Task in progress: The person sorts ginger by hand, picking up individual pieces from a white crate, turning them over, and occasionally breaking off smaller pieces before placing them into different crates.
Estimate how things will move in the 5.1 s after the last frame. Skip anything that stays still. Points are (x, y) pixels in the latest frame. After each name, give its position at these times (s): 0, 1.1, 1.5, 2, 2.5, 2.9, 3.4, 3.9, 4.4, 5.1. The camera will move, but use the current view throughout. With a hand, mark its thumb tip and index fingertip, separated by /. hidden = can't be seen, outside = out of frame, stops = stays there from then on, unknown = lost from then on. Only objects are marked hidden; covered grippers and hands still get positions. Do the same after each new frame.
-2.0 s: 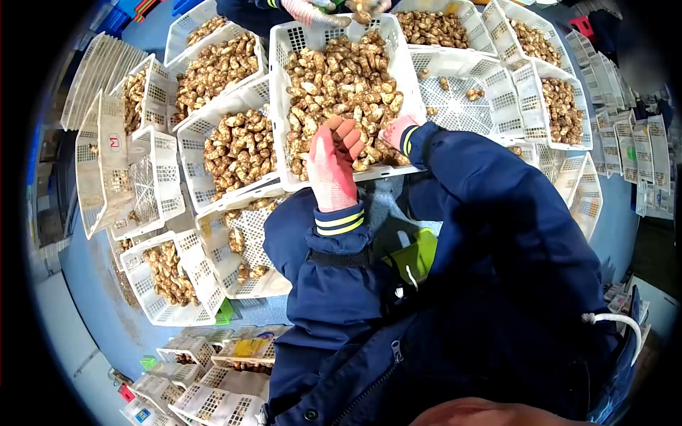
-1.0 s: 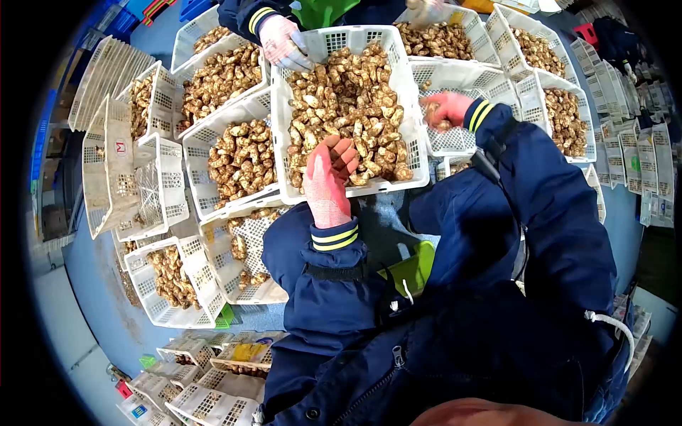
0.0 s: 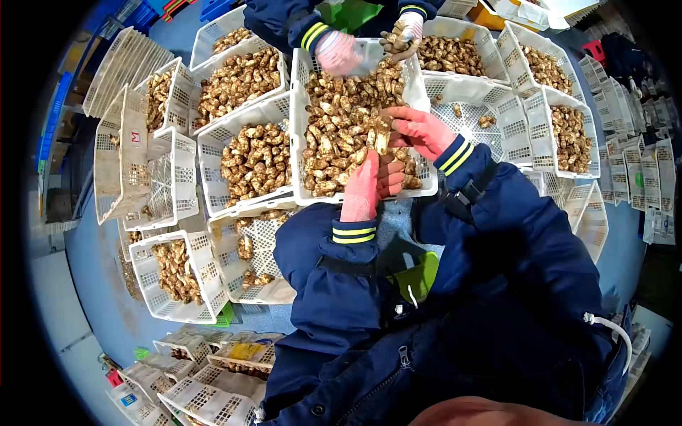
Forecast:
thick knobby ginger piece: (379, 134) (374, 131) (383, 140) (417, 126) hidden hidden hidden hidden hidden hidden
short pale ginger piece: hidden hidden hidden hidden hidden (373, 136) (386, 127) (407, 135) hidden hidden
left hand: (369, 149)/(388, 154) (361, 139)/(377, 164) (374, 145)/(402, 160) (334, 148)/(354, 144) (306, 156)/(323, 143) (303, 158)/(319, 142) (335, 147)/(348, 143) (312, 152)/(326, 142) (292, 159)/(307, 146) (301, 155)/(316, 143)
right hand: (400, 119)/(382, 112) (386, 139)/(370, 111) (395, 137)/(373, 115) (420, 118)/(413, 109) (420, 113)/(412, 105) (380, 132)/(379, 130) (397, 119)/(381, 112) (416, 130)/(402, 112) (368, 165)/(363, 155) (380, 159)/(379, 152)

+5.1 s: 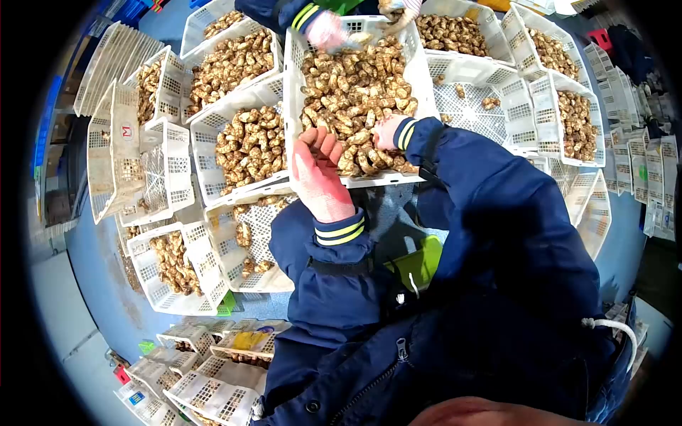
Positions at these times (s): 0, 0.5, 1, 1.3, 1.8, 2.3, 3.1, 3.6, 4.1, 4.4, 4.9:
long pale ginger piece: (377, 138) (370, 120) (383, 127) (384, 128) (375, 132) (380, 136) (393, 115) (404, 134) hidden hidden hidden
small brown ginger piece: hidden hidden hidden hidden hidden hidden hidden hidden hidden (352, 138) (408, 114)
left hand: (295, 142)/(310, 128) (317, 137)/(318, 127) (361, 130)/(364, 129) (357, 129)/(364, 128) (345, 128)/(358, 135) (354, 129)/(358, 140) (345, 131)/(358, 129) (311, 134)/(322, 128) (295, 140)/(305, 130) (291, 141)/(304, 131) (298, 140)/(311, 129)
right hand: (380, 142)/(379, 134) (370, 122)/(367, 118) (397, 131)/(386, 107) (404, 113)/(388, 117) (402, 151)/(404, 133) (400, 151)/(411, 146) (412, 120)/(391, 96) (414, 134)/(389, 115) (401, 90)/(394, 86) (357, 134)/(351, 129) (411, 109)/(397, 93)

